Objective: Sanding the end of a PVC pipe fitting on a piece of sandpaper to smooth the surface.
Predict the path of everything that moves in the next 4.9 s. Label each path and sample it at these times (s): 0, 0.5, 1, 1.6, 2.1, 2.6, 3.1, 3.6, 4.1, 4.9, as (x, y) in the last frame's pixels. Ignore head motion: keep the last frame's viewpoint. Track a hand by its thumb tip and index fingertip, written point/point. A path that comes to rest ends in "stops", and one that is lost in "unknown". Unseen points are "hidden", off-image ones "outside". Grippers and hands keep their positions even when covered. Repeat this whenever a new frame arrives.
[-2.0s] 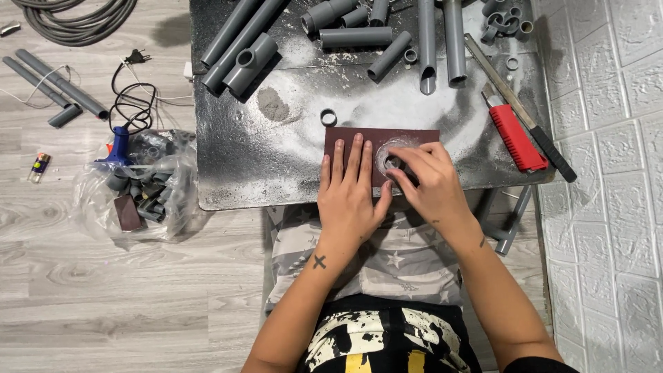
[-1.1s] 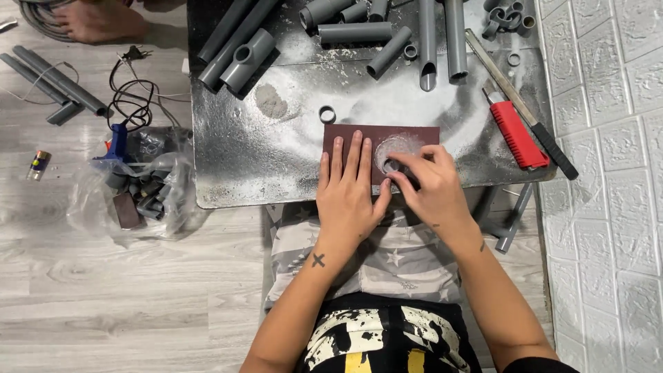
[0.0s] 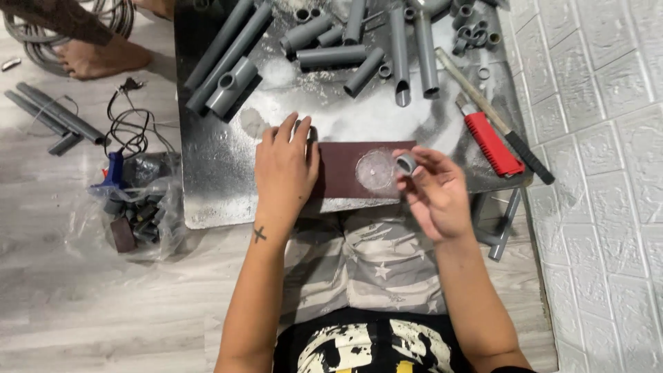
short gray PVC ring: (406, 164) (409, 182) (460, 253) (443, 223) (433, 221) (437, 241) (434, 243) (432, 239) (430, 242) (410, 185)
short gray PVC ring: (304, 131) (308, 128) (381, 193) (432, 222) (418, 225) (410, 238) (406, 240) (405, 239) (404, 238) (310, 144)
left hand: (314, 144)/(308, 119) (309, 136)/(307, 107) (381, 217)/(387, 180) (427, 247)/(435, 214) (418, 249)/(417, 215) (407, 244)/(404, 237) (403, 247)/(401, 240) (403, 245)/(401, 236) (400, 244)/(399, 235) (306, 139)/(313, 132)
right hand: (417, 166)/(416, 147) (419, 189)/(419, 167) (449, 276)/(479, 259) (435, 250)/(460, 210) (427, 243)/(447, 220) (423, 248)/(447, 234) (412, 248)/(449, 212) (425, 248)/(432, 234) (417, 254)/(423, 231) (406, 187)/(407, 179)

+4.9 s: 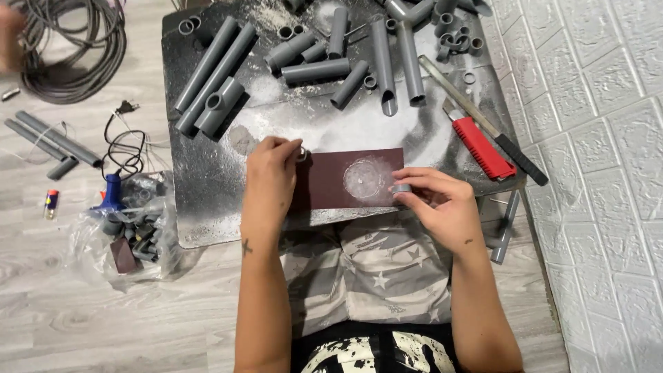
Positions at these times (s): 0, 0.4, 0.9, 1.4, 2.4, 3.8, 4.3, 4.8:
short gray PVC ring: (401, 191) (381, 177) (361, 185) (361, 181) (358, 186) (363, 186) (356, 187) (359, 179)
short gray PVC ring: (300, 154) (292, 137) stops
left hand: (295, 150)/(302, 143) (311, 181)/(321, 158) (353, 210)/(331, 178) (367, 215)/(329, 179) (328, 206)/(332, 177) stops
right hand: (397, 193)/(397, 184) (375, 184)/(379, 178) (363, 192)/(368, 177) (361, 187)/(354, 176) (355, 193)/(350, 179) (363, 192)/(357, 180) (356, 193)/(352, 178) (359, 184)/(357, 170)

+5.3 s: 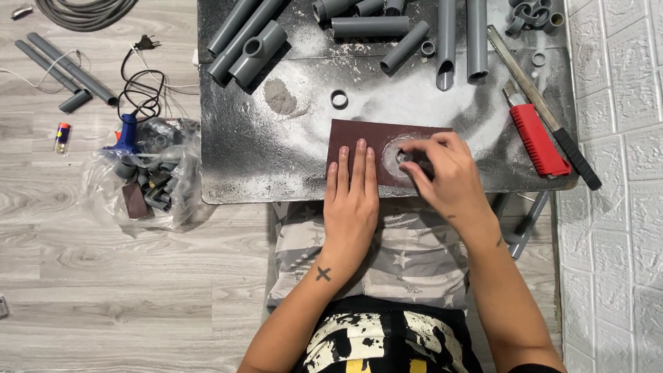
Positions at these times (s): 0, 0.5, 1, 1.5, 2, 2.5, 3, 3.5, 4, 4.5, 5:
right hand: (406, 163)/(407, 150) (405, 169)/(406, 157) (396, 163)/(396, 150) (401, 157)/(403, 145) (407, 165)/(412, 153) (402, 162)/(403, 151) (396, 152)/(398, 140) (427, 153)/(426, 140) (406, 161)/(398, 150) (411, 159)/(404, 148) (415, 155)/(407, 141)

